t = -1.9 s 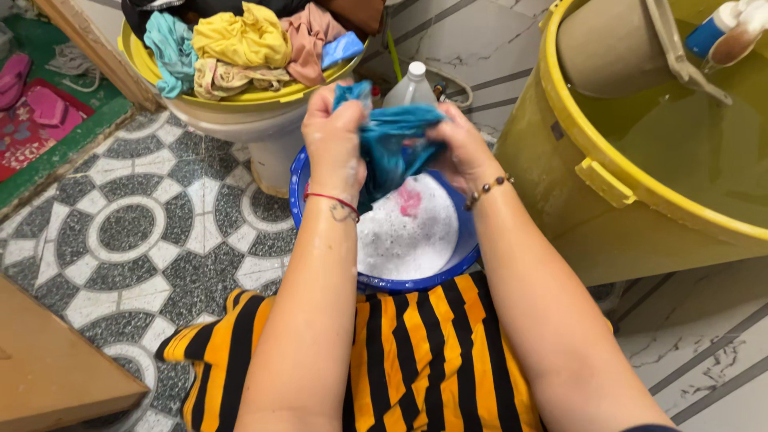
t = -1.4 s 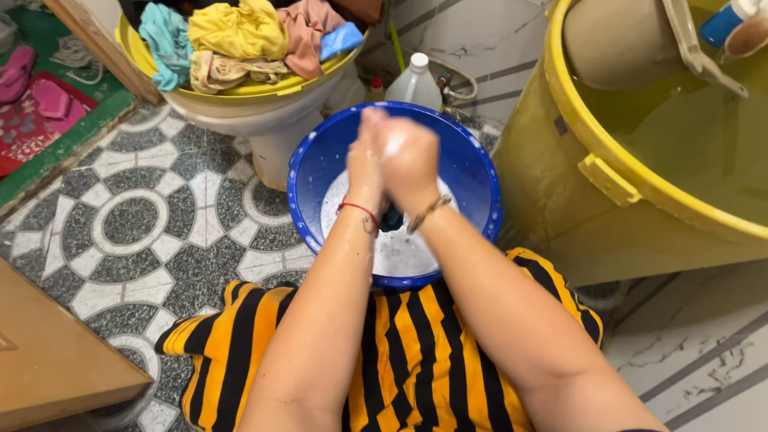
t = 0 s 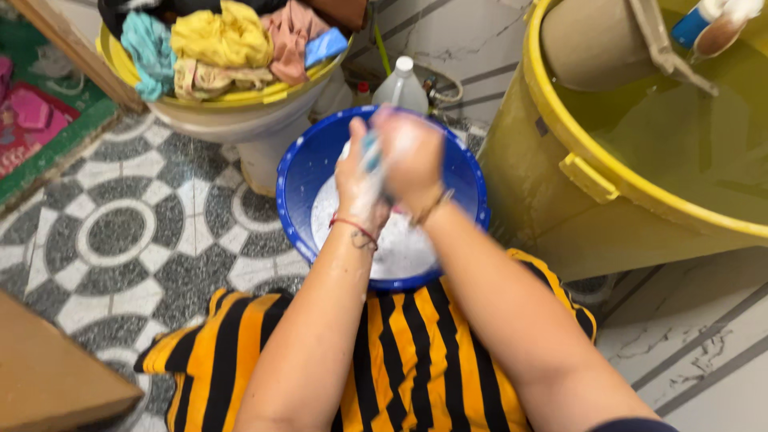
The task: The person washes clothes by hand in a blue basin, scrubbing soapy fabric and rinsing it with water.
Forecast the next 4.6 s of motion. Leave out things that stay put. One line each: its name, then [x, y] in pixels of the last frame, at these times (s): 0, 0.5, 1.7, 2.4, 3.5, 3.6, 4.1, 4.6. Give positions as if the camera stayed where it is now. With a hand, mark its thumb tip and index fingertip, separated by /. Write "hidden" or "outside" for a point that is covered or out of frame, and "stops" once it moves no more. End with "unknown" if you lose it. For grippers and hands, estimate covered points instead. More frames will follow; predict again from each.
teal garment: [373, 151] [418, 157] [395, 174] [371, 141] [354, 122] [348, 157] [361, 159] [362, 154]
left hand: [359, 131]/[382, 133] [404, 138]/[393, 142] [365, 129]/[383, 148] [325, 125]/[307, 94] [287, 87]/[310, 89] [304, 110]/[326, 112] [336, 123]/[358, 124] [334, 122]/[358, 121]
right hand: [370, 125]/[378, 148] [406, 128]/[399, 129] [398, 99]/[395, 126] [398, 124]/[403, 107] [399, 122]/[402, 99] [353, 133]/[360, 125] [364, 111]/[365, 125] [352, 135]/[358, 154]

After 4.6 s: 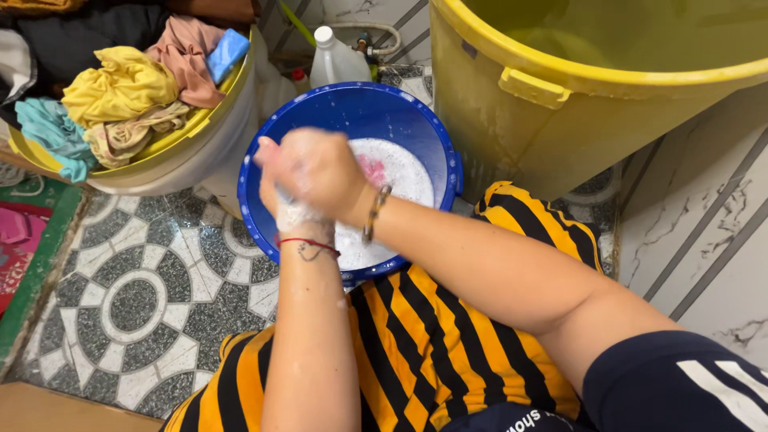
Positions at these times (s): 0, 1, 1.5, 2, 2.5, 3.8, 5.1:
teal garment: [302, 158] [294, 147] [311, 171] [281, 152] [307, 159] [315, 151] [379, 200]
left hand: [260, 137]/[285, 124] [234, 121]/[236, 116] [259, 135]/[289, 130] [176, 96]/[183, 122] [256, 146]/[285, 130] [238, 154]/[243, 146] [308, 125]/[361, 164]
right hand: [272, 147]/[292, 162] [332, 144]/[334, 130] [266, 116]/[279, 128] [329, 161]/[327, 144] [276, 118]/[290, 130] [352, 95]/[354, 81] [368, 108]/[373, 118]

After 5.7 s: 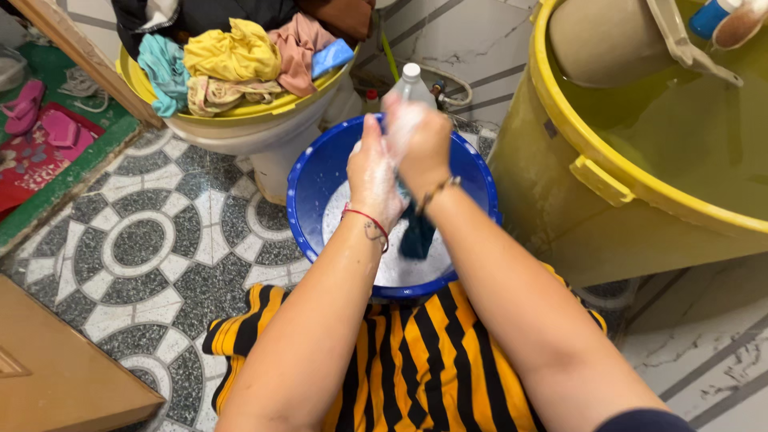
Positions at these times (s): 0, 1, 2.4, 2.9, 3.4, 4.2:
teal garment: [414, 222] [404, 177] [419, 182] [364, 170] [398, 180] hidden
left hand: [379, 125]/[387, 144] [393, 134]/[389, 135] [429, 158]/[422, 158] [345, 103]/[364, 116] [411, 112]/[411, 124] [364, 122]/[383, 130]
right hand: [382, 102]/[386, 121] [415, 100]/[418, 120] [421, 78]/[417, 113] [359, 120]/[372, 133] [423, 84]/[405, 103] [365, 129]/[371, 145]

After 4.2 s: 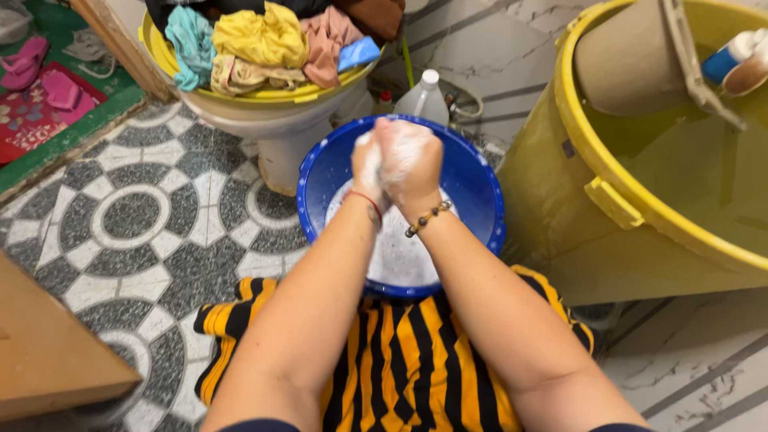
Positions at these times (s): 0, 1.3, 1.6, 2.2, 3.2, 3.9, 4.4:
teal garment: hidden [391, 167] [363, 170] [406, 190] [359, 162] [380, 198] [372, 161]
left hand: [382, 119]/[399, 128] [382, 140]/[378, 133] [362, 154]/[375, 156] [358, 212]/[351, 204] [354, 157]/[368, 157] [391, 163]/[386, 164] [359, 135]/[377, 140]
right hand: [387, 124]/[389, 141] [413, 160]/[400, 161] [371, 139]/[369, 157] [391, 215]/[388, 195] [362, 144]/[365, 152] [390, 185]/[393, 181] [370, 129]/[369, 146]

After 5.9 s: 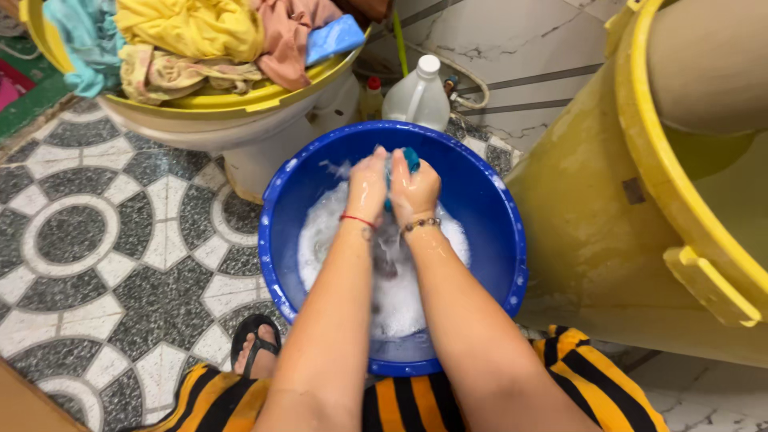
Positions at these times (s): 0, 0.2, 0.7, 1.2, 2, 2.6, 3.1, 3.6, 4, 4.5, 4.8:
teal garment: [401, 170] [388, 205] [404, 181] [400, 137] [418, 152] [399, 153] [395, 159] [365, 131] outside outside hidden
left hand: [384, 148]/[393, 156] [376, 188]/[360, 188] [412, 168]/[409, 165] [390, 91]/[403, 104] [457, 129]/[437, 153] [421, 163]/[411, 169] [414, 120]/[400, 134] [305, 115]/[320, 141] [295, 125]/[293, 128] [279, 112]/[282, 117] [321, 127]/[326, 130]
right hand: [396, 155]/[398, 168] [388, 196]/[408, 172] [385, 199]/[404, 181] [419, 139]/[404, 125] [380, 214]/[393, 204] [376, 207]/[386, 208] [375, 207]/[401, 151] [374, 160]/[374, 108] outside outside [420, 140]/[412, 155]

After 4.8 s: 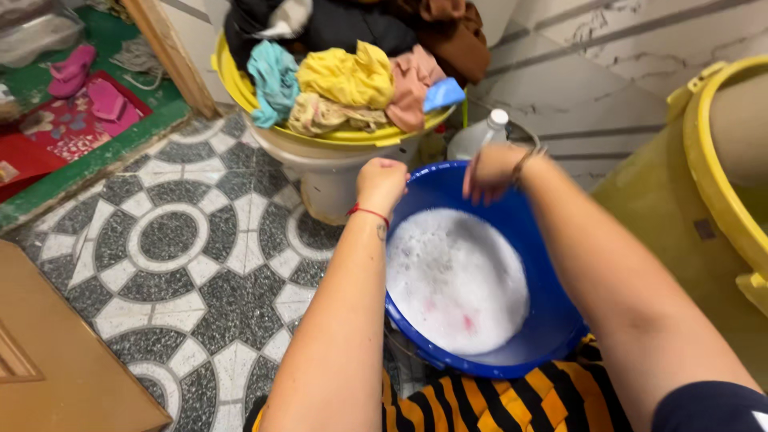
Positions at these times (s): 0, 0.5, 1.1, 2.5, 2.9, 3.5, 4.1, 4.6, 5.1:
pink garment: [454, 316] [469, 289] [491, 253] [427, 261] [417, 247] [446, 274] [422, 281] [436, 249] [444, 243]
left hand: [404, 168]/[406, 170] [411, 188]/[412, 190] [487, 212]/[471, 214] [407, 279]/[400, 275] [429, 266]/[423, 261] [406, 266]/[399, 261] [416, 259]/[410, 264] [411, 239]/[412, 243] [407, 234]/[415, 242]
right hand: [477, 183]/[468, 195] [424, 290]/[426, 291] [485, 228]/[477, 203] [441, 261]/[436, 254] [424, 235]/[423, 237] [473, 234]/[467, 244] [435, 254]/[442, 255] [449, 219]/[445, 224] [455, 215]/[447, 217]

